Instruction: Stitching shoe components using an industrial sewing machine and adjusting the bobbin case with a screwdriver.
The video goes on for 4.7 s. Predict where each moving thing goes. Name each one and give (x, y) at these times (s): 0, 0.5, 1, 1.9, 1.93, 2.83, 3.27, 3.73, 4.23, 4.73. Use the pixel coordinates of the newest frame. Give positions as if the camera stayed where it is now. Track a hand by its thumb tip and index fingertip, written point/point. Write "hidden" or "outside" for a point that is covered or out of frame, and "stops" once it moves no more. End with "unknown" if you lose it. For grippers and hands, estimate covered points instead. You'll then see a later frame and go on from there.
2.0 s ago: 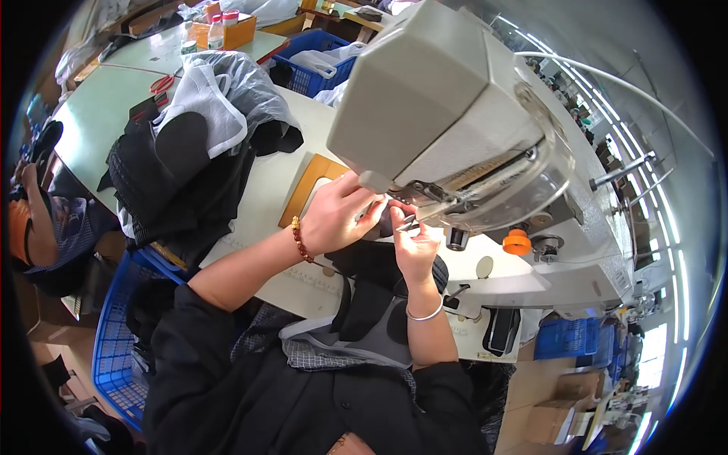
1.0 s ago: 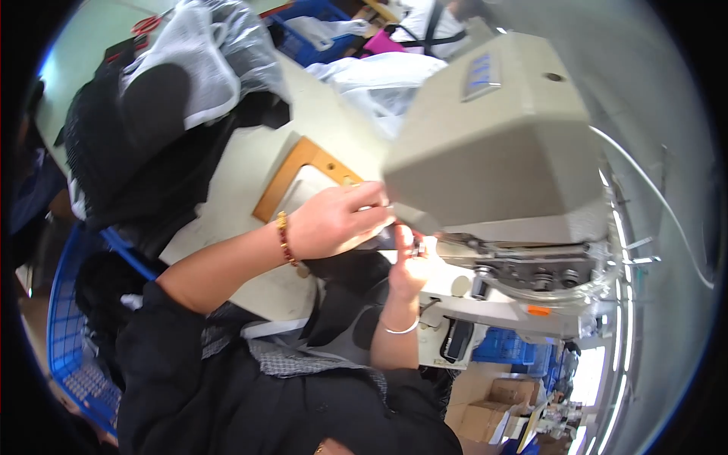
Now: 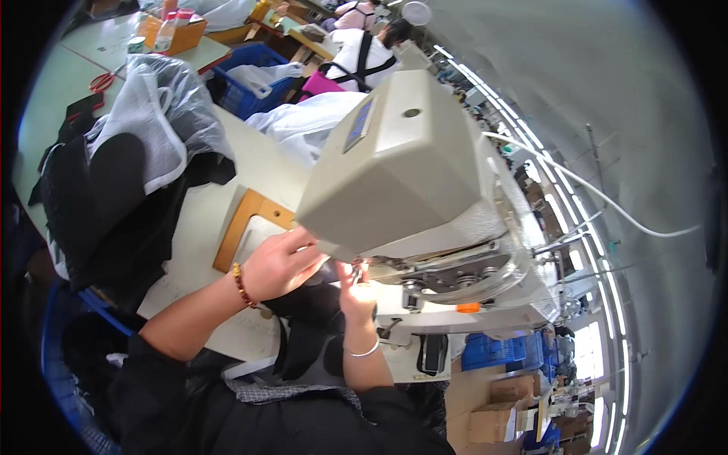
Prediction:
small metal thread snips: (357, 273) (363, 271) (367, 274) (367, 274) (367, 274) (368, 274) (366, 273) (360, 274) (332, 298) hidden
right hand: (339, 263)/(342, 257) (340, 261)/(348, 253) (348, 263)/(349, 255) (350, 262)/(351, 256) (350, 262)/(351, 256) (351, 260)/(352, 255) (349, 261)/(354, 254) (339, 259)/(345, 254) (332, 278)/(333, 277) (352, 305)/(357, 312)

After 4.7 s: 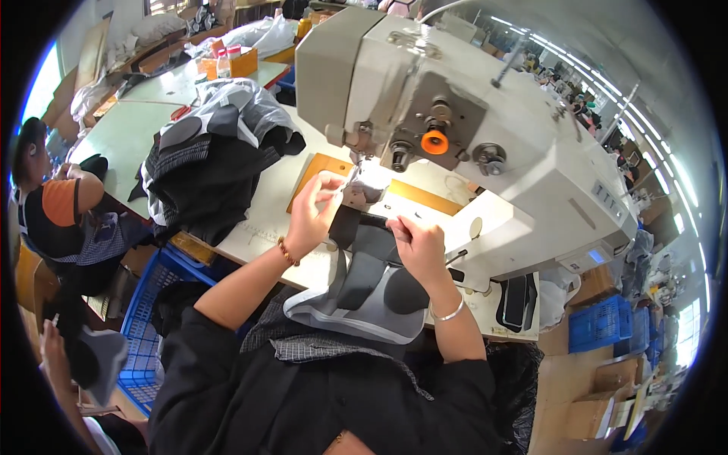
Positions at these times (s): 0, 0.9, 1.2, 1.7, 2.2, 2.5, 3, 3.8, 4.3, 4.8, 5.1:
orange tension knob: (435, 142) (425, 145) (417, 145) (429, 154) (443, 160) (449, 165) (449, 162) (435, 156) (443, 155) (436, 157) (432, 158)
small metal thread snips: hidden hidden hidden (460, 225) (444, 201) (449, 196) (451, 211) (446, 212) (450, 200) (434, 207) (438, 205)
left hand: (340, 195)/(340, 181) (406, 155)/(410, 137) (393, 167)/(396, 149) (360, 240)/(365, 234) (355, 245)/(357, 242) (354, 249)/(356, 247) (355, 246)/(356, 242) (400, 185)/(444, 195) (416, 145)/(452, 160) (422, 141)/(442, 160) (420, 140)/(450, 161)
right hand: (393, 220)/(400, 229) (405, 283)/(411, 288) (421, 271)/(425, 272) (430, 185)/(462, 168) (418, 158)/(460, 146) (434, 153)/(461, 150) (432, 167)/(462, 157) (423, 168)/(446, 149) (427, 163)/(449, 144) (422, 164)/(437, 138) (425, 163)/(442, 133)

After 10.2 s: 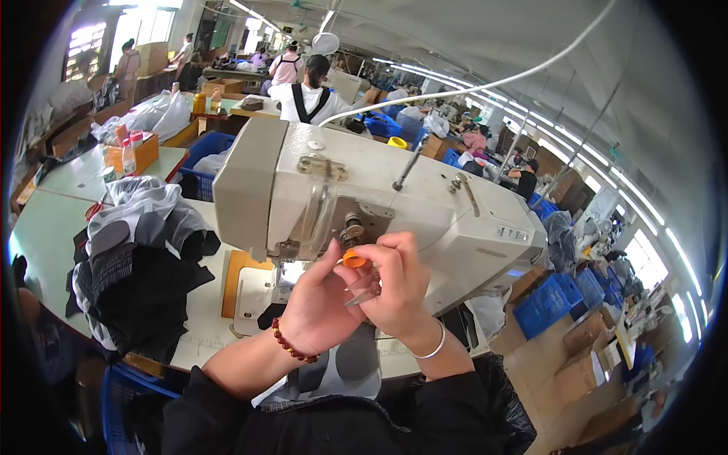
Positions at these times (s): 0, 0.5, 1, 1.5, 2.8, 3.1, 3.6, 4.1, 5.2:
small metal thread snips: (363, 296) (359, 303) (368, 304) (371, 294) (369, 304) (370, 301) (403, 346) (416, 343) hidden
left hand: (329, 238)/(366, 258) (330, 237)/(367, 254) (331, 238)/(364, 253) (335, 240)/(360, 254) (340, 244)/(359, 258) (340, 246)/(360, 254) (325, 239)/(359, 244) (332, 252)/(356, 250) (341, 251)/(366, 253)
right hand: (347, 270)/(350, 243) (346, 268)/(348, 243) (347, 268)/(355, 244) (356, 262)/(360, 239) (350, 265)/(352, 248) (351, 261)/(355, 237) (396, 355)/(401, 346) (397, 338)/(406, 322) (352, 273)/(354, 253)

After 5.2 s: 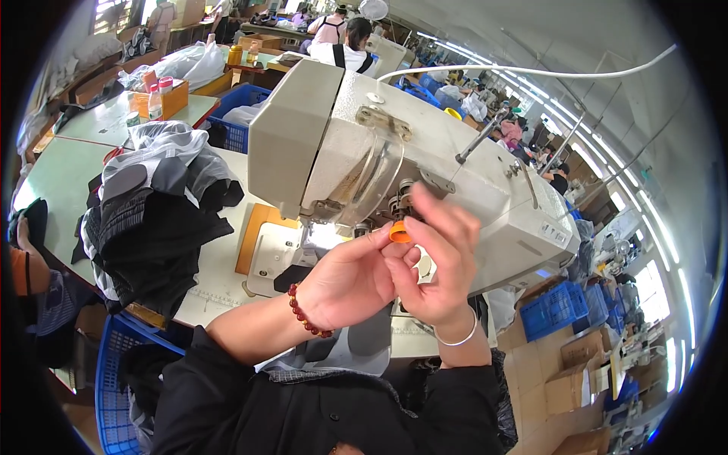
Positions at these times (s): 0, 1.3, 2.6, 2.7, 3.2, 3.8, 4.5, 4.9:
orange tension knob: (402, 233) (373, 266) (375, 269) (377, 269) (380, 276) (369, 295) (339, 327) (323, 330)
metal tension spring and disc assembly: (400, 209) (401, 215) (403, 220) (405, 223) (407, 235) (394, 259) (353, 297) (340, 299)
left hand: (387, 221)/(412, 227) (383, 210)/(405, 222) (384, 207)/(404, 223) (387, 209)/(405, 224) (393, 220)/(401, 237) (373, 246)/(407, 259) (339, 289)/(361, 296) (327, 295)/(347, 299)
right hand: (396, 247)/(407, 227) (392, 225)/(423, 208) (398, 228)/(420, 224) (395, 232)/(417, 227) (397, 242)/(420, 237) (388, 266)/(409, 262) (355, 302)/(365, 301) (347, 305)/(355, 303)

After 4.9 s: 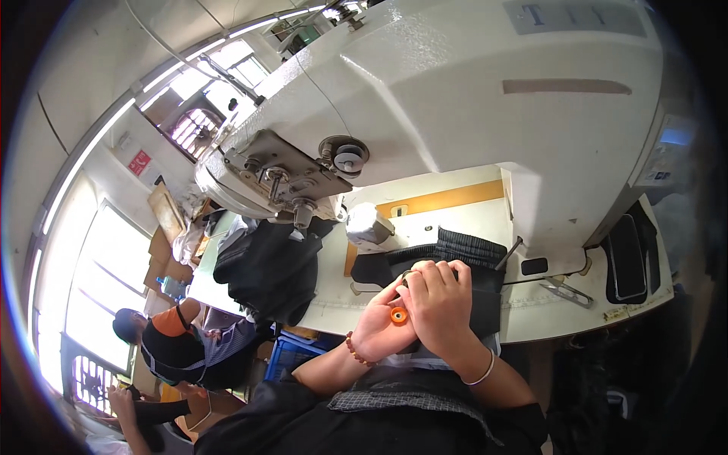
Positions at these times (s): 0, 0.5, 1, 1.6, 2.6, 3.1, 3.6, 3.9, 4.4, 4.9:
orange tension knob: (399, 316) (404, 312) (410, 312) (409, 311) (423, 315) (427, 314) (429, 315) (426, 316) (414, 323) (405, 322)
metal tension spring and disc assembly: (406, 279) (411, 273) (416, 275) (419, 278) (437, 284) (440, 283) (441, 283) (439, 283) hidden hidden
left hand: (402, 277)/(424, 276) (408, 270)/(426, 272) (414, 271)/(427, 273) (413, 275)/(428, 274) (429, 281)/(443, 282) (432, 279)/(445, 280) (434, 279)/(445, 281) (432, 281)/(443, 283) (425, 292)/(442, 288) (417, 292)/(433, 289)
right hand: (408, 285)/(415, 281) (411, 283)/(418, 275) (416, 286)/(420, 278) (464, 293)/(470, 295) (357, 196)/(320, 166) (359, 204)/(332, 171) (391, 210)/(326, 179) (359, 236)/(316, 177) (304, 248)/(317, 178) (317, 241)/(310, 178)

